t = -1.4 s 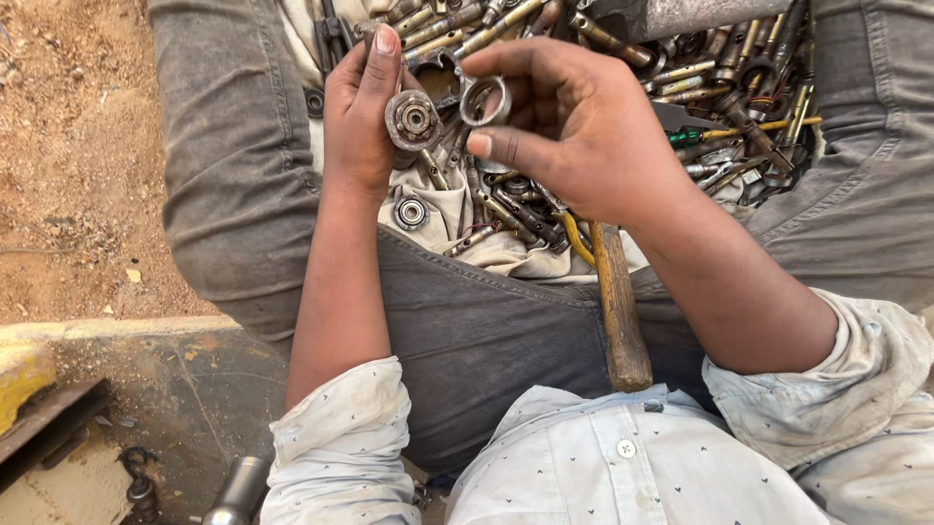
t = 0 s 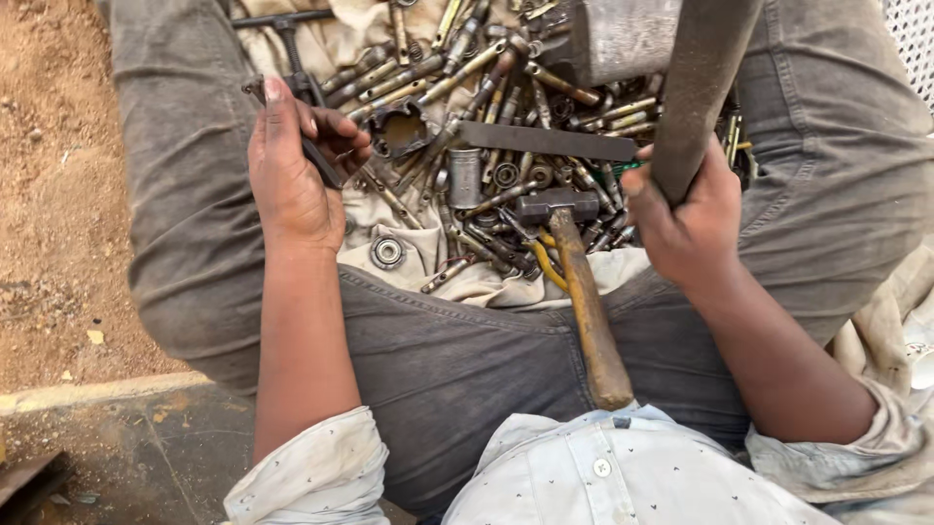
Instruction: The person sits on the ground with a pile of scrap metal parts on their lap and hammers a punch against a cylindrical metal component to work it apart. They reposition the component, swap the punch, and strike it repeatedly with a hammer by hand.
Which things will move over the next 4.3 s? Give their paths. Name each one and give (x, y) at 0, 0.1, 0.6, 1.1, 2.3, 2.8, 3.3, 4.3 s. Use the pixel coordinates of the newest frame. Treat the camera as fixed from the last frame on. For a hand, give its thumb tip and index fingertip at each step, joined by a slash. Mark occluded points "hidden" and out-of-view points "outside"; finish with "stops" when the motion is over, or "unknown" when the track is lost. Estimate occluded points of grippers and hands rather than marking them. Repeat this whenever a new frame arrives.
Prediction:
dark steel pipe: (703, 80) (646, 82) (618, 82) (639, 69) (785, 104) (558, 122) (510, 184) (530, 196)
steel punch with mushroomed head: (299, 134) (309, 130) (338, 107) (400, 132) (394, 136) hidden hidden (414, 179)
metal spindle with bearing end: hidden hidden outside hidden hidden (508, 56) (462, 82) (351, 146)
left hand: (261, 77)/(300, 126) (285, 74)/(312, 119) (374, 73)/(363, 84) (432, 122)/(405, 137) (436, 127)/(402, 137) (492, 142)/(445, 62) (473, 132)/(462, 141) (337, 80)/(343, 124)
right hand: (619, 171)/(638, 152) (618, 162)/(638, 162) (611, 173)/(627, 152) (622, 178)/(637, 157) (685, 140)/(723, 121) (590, 211)/(604, 179) (580, 231)/(579, 194) (574, 229)/(586, 184)

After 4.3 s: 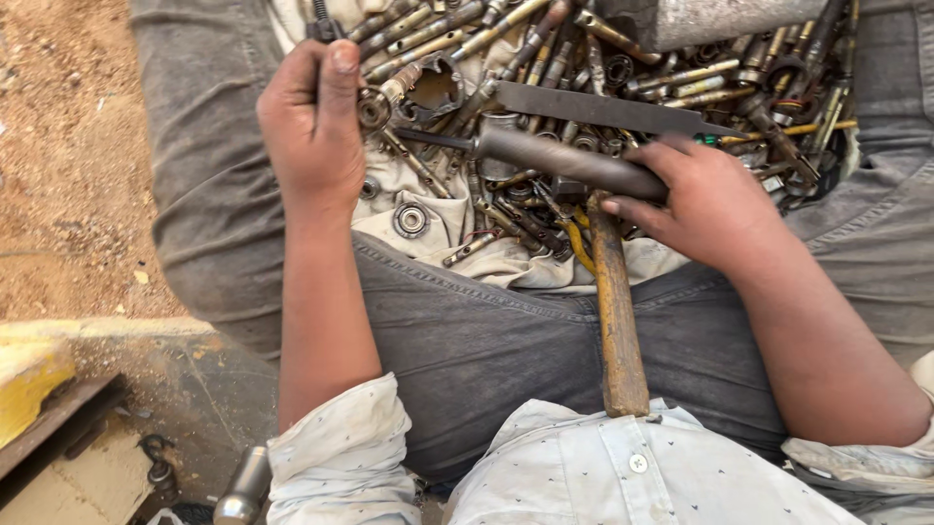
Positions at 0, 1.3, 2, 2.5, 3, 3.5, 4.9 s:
dark steel pipe: (572, 160) (568, 158) (568, 158) (568, 158) (568, 158) (568, 158) (486, 201)
metal spindle with bearing end: hidden hidden hidden (619, 125) (577, 185) (559, 168) hidden
left hand: (347, 34)/(357, 83) (425, 22)/(417, 38) (438, 54)/(430, 41) (443, 83)/(421, 81) (561, 203)/(568, 113) (539, 158)/(522, 169) unknown

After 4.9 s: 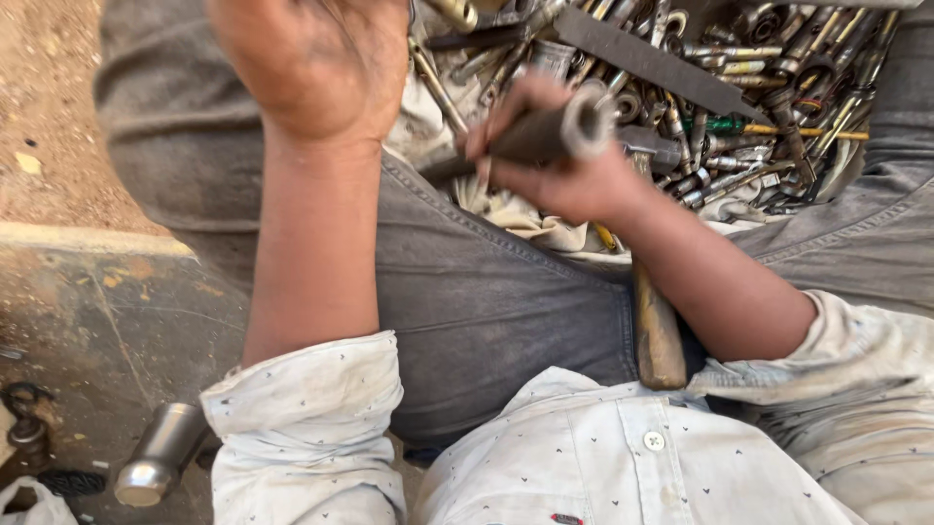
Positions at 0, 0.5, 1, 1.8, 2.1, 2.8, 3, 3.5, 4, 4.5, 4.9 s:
dark steel pipe: (522, 141) (495, 116) (497, 112) (450, 120) (434, 122) (440, 89) (442, 98) (458, 93) (415, 69) (434, 83) (500, 94)
steel punch with mushroomed head: (474, 38) (474, 38) (474, 38) (474, 38) (474, 38) (474, 38) hidden hidden hidden hidden (665, 56)
metal spindle with bearing end: hidden hidden (455, 64) (510, 145) (437, 121) (441, 92) (468, 109) (483, 108) (368, 56) (422, 90) (512, 103)
right hand: (473, 176)/(494, 151) (483, 156)/(492, 148) (472, 166)/(467, 127) (424, 142)/(437, 65) (425, 131)/(439, 77) (500, 87)/(480, 41) (477, 89)/(474, 41) (466, 100)/(482, 52) (491, 108)/(469, 82) (523, 100)/(518, 69) (649, 70)/(699, 24)

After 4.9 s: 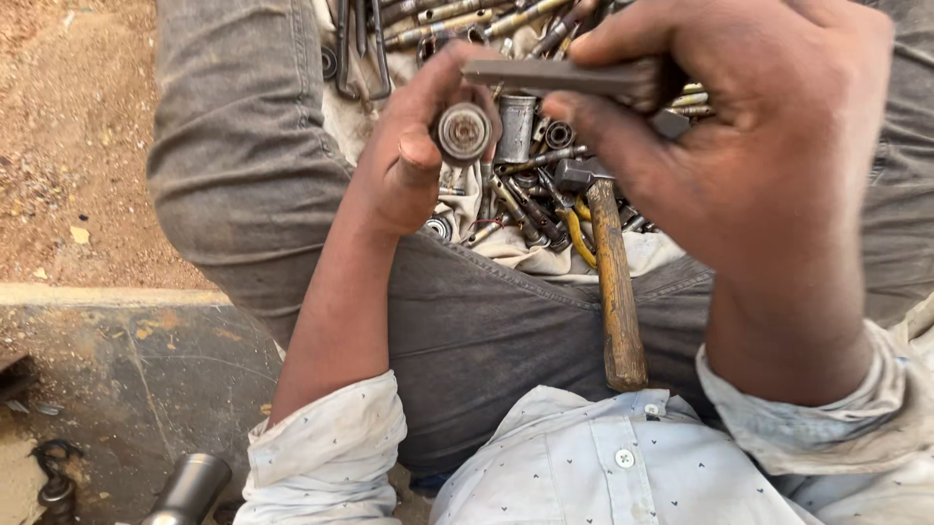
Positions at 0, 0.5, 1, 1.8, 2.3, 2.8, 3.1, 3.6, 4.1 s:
wooden-handled hammer: (613, 267) (613, 267) (613, 267) (613, 267) (614, 273) (751, 247) outside hidden hidden
dark steel pipe: (470, 134) (461, 145) (445, 152) (426, 162) (452, 170) (483, 180) (505, 187) hidden hidden
steel punch with mushroomed head: (569, 77) (512, 115) (497, 167) (349, 162) (435, 165) (492, 146) (513, 143) (513, 123) (524, 112)
metal spindle with bearing end: (464, 131) (461, 136) (448, 145) (428, 158) hidden hidden hidden hidden hidden
left hand: (412, 169)/(505, 74) (411, 183)/(507, 86) (581, 235)/(551, 110) (410, 191)/(416, 153) (514, 143)/(468, 148) (546, 122)/(494, 148) (568, 118)/(525, 135) (563, 102)/(526, 117) (556, 104)/(527, 108)
right hand: (553, 88)/(582, 50) (493, 146)/(504, 105) (473, 196)/(478, 152) (425, 188)/(452, 107) (562, 217)/(591, 128) (643, 192)/(639, 130) (895, 315)/(867, 119) unknown

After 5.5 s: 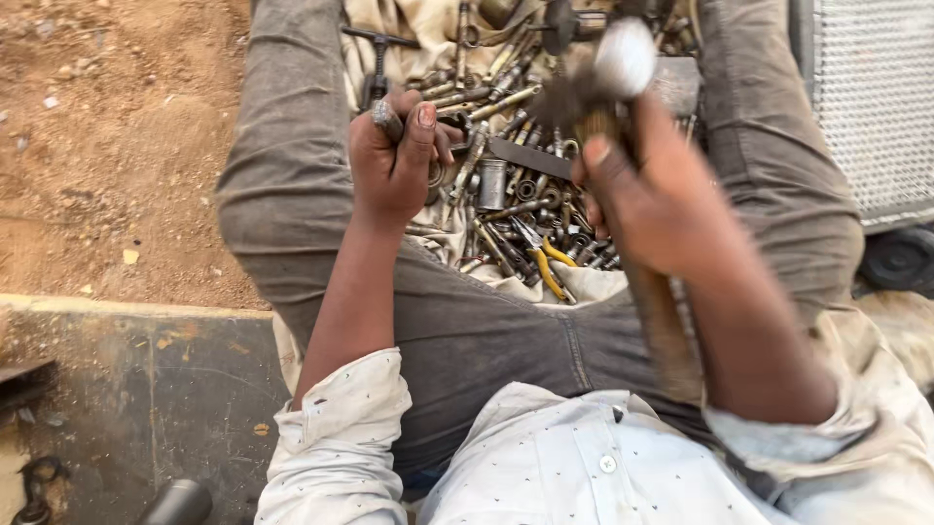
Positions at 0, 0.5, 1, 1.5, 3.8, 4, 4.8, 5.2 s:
wooden-handled hammer: (630, 211) (566, 271) stops
dark steel pipe: (426, 168) (467, 205) (537, 161) (645, 121) (486, 154) (486, 154) (493, 189) (455, 170)
steel punch with mushroomed head: (397, 128) (404, 144) (352, 107) (400, 107) hidden hidden (472, 168) (446, 144)
left hand: (423, 109)/(431, 126) (356, 87)/(402, 131) (333, 64)/(359, 98) (426, 96)/(423, 115) unknown
right hand: (597, 154)/(602, 116) (441, 232)/(449, 178) (515, 174)/(519, 163) (628, 118)/(623, 106) unknown

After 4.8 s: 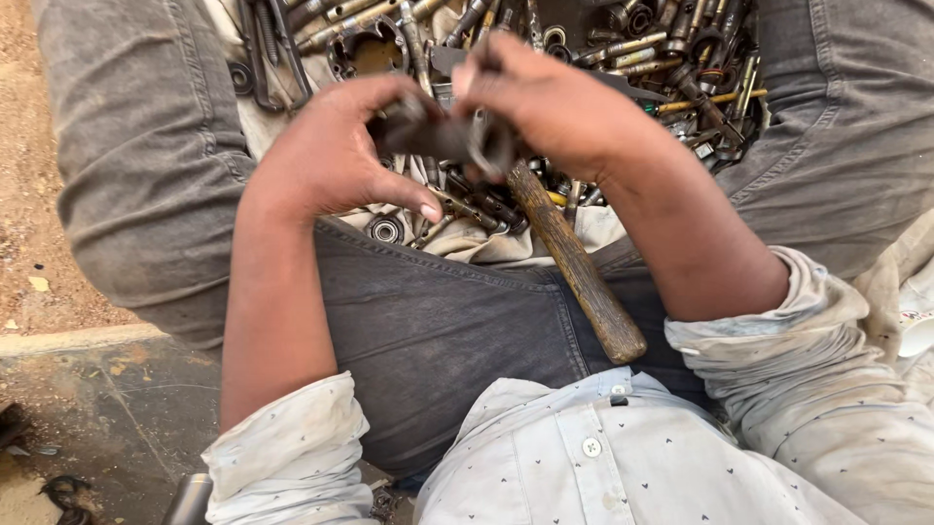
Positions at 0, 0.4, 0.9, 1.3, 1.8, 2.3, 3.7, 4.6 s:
dark steel pipe: (445, 136) (383, 122) (388, 147) (335, 79) (373, 94) (376, 108) (351, 128) (308, 118)
steel punch with mushroomed head: (409, 109) (361, 84) (364, 113) (304, 46) (346, 62) (368, 68) (208, 91) (212, 106)
metal spindle with bearing end: hidden hidden hidden (562, 16) (526, 50) (394, 99) hidden hidden
left hand: (438, 203)/(425, 118) (420, 149)/(372, 102) (415, 162)/(389, 115) (384, 111)/(345, 67) (402, 120)/(370, 71) (417, 131)/(382, 66) (246, 73)/(284, 107) (252, 46)/(261, 106)
right hand: (468, 95)/(456, 85) (467, 175)/(469, 152) (454, 193)/(436, 180) outside (440, 87)/(441, 55) (379, 173)/(381, 27) (344, 134)/(369, 108) (491, 177)/(502, 108)

